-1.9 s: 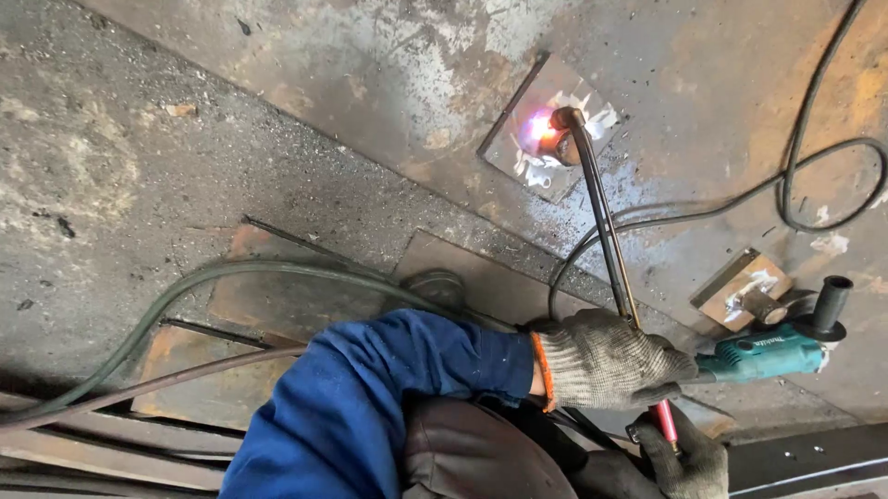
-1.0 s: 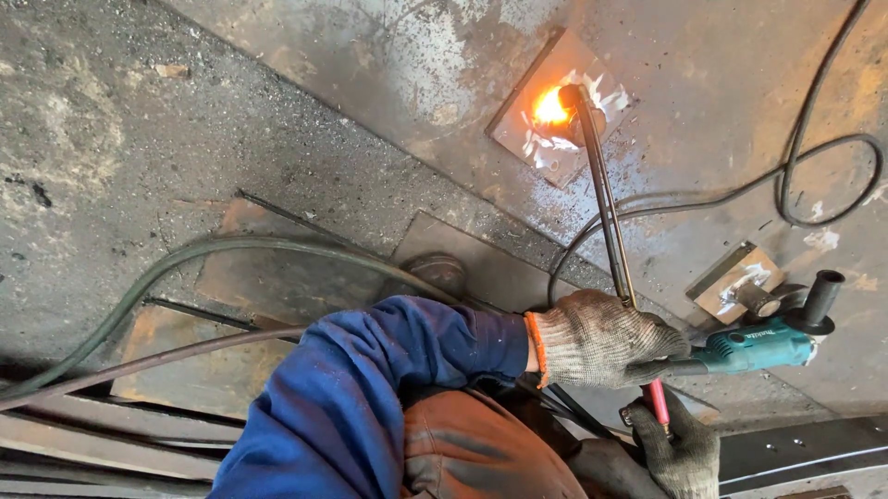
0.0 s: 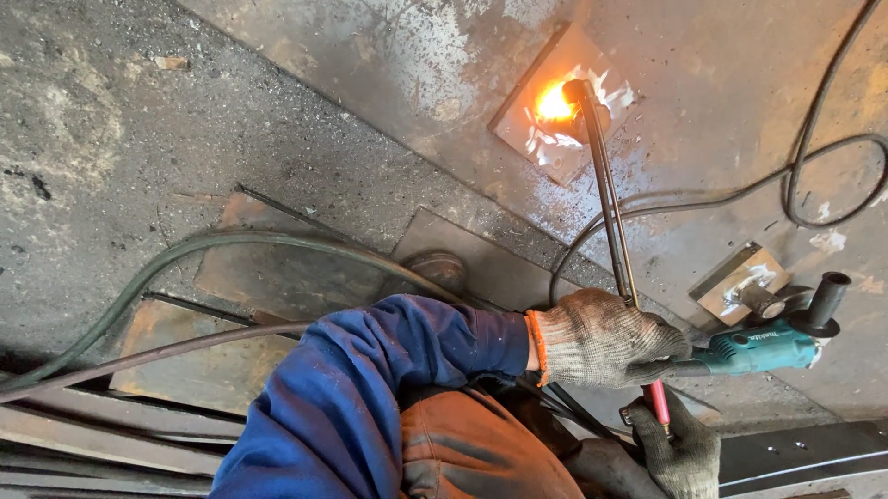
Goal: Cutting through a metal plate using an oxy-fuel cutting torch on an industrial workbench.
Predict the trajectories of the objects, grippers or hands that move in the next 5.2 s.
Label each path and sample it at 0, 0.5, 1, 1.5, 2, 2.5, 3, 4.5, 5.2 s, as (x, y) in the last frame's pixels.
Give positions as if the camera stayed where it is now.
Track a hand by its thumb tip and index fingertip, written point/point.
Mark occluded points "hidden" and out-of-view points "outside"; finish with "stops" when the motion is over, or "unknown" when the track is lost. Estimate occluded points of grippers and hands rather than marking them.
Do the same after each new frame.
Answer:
left hand: (661, 375)/(678, 356) (643, 370)/(653, 349) (656, 372)/(675, 350) (651, 369)/(667, 350) (648, 367)/(657, 350) (645, 365)/(656, 347) (658, 372)/(666, 351) (648, 370)/(671, 346) (650, 379)/(680, 349)

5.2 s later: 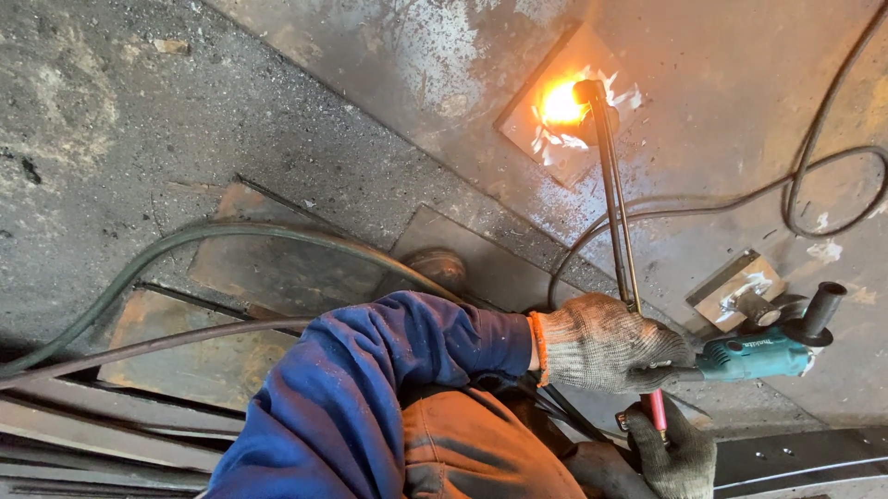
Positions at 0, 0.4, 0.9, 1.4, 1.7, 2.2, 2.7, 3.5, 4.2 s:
left hand: (658, 386)/(690, 358) (659, 384)/(688, 355) (665, 375)/(689, 360) (657, 380)/(682, 357) (657, 380)/(683, 356) (647, 380)/(668, 358) (659, 379)/(682, 357) (664, 383)/(673, 364) (660, 381)/(673, 360)

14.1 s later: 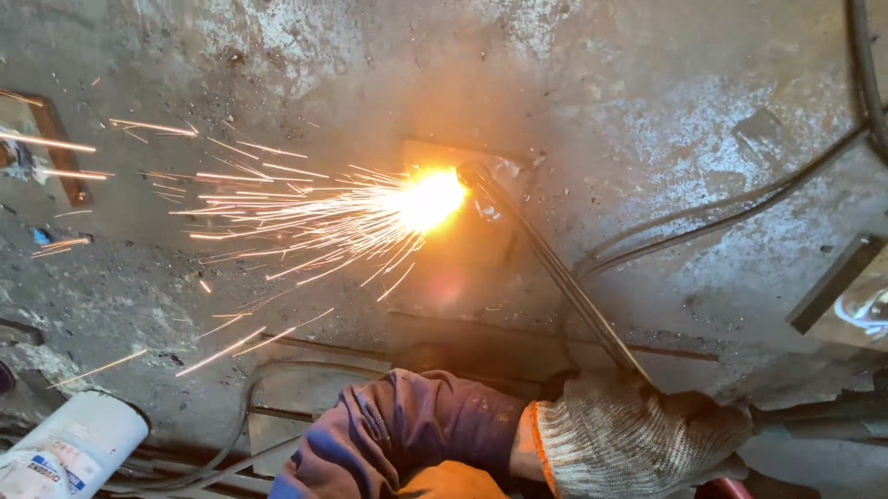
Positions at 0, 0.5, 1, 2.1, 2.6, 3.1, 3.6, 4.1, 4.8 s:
oxy-fuel cutting torch with red handle: hidden (610, 329) (581, 288) (542, 280) (541, 281) (538, 279) (529, 285) (524, 282) (520, 282)

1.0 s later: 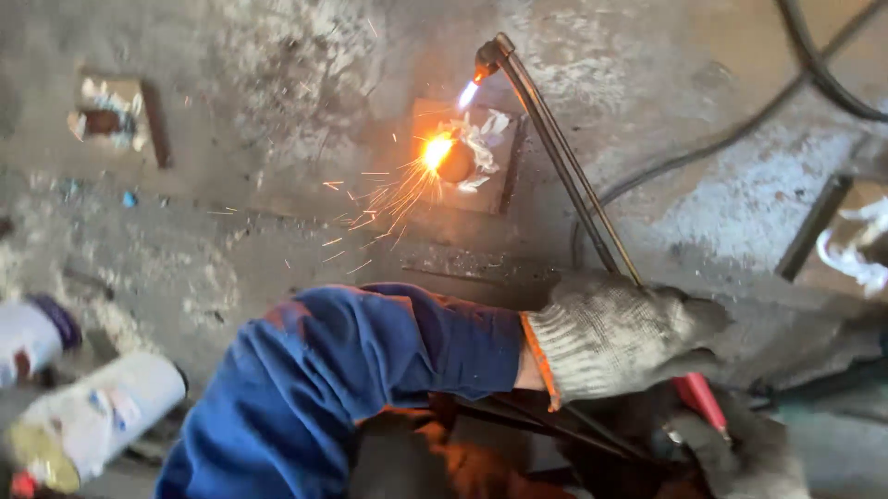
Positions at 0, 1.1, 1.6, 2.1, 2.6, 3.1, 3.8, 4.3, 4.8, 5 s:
oxy-fuel cutting torch with red handle: (612, 249) (577, 243) (577, 243) (574, 237) (567, 242) (561, 243) stops
left hand: (705, 374)/(711, 339) (686, 309)/(681, 281) (684, 310)/(678, 282) (680, 306)/(671, 279) (675, 307)/(672, 282) (676, 310)/(674, 286) (677, 309)/(676, 286) (672, 310)/(668, 284) (678, 307)/(666, 283) (674, 306)/(660, 278)
right hand: (682, 423)/(695, 398) (647, 383)/(654, 358) (644, 386)/(661, 360) (650, 388)/(649, 357) (648, 390)/(656, 359) (644, 395)/(654, 367) (642, 394)/(646, 358) (641, 393)/(647, 362) (642, 391)/(646, 352) (639, 388)/(641, 351)

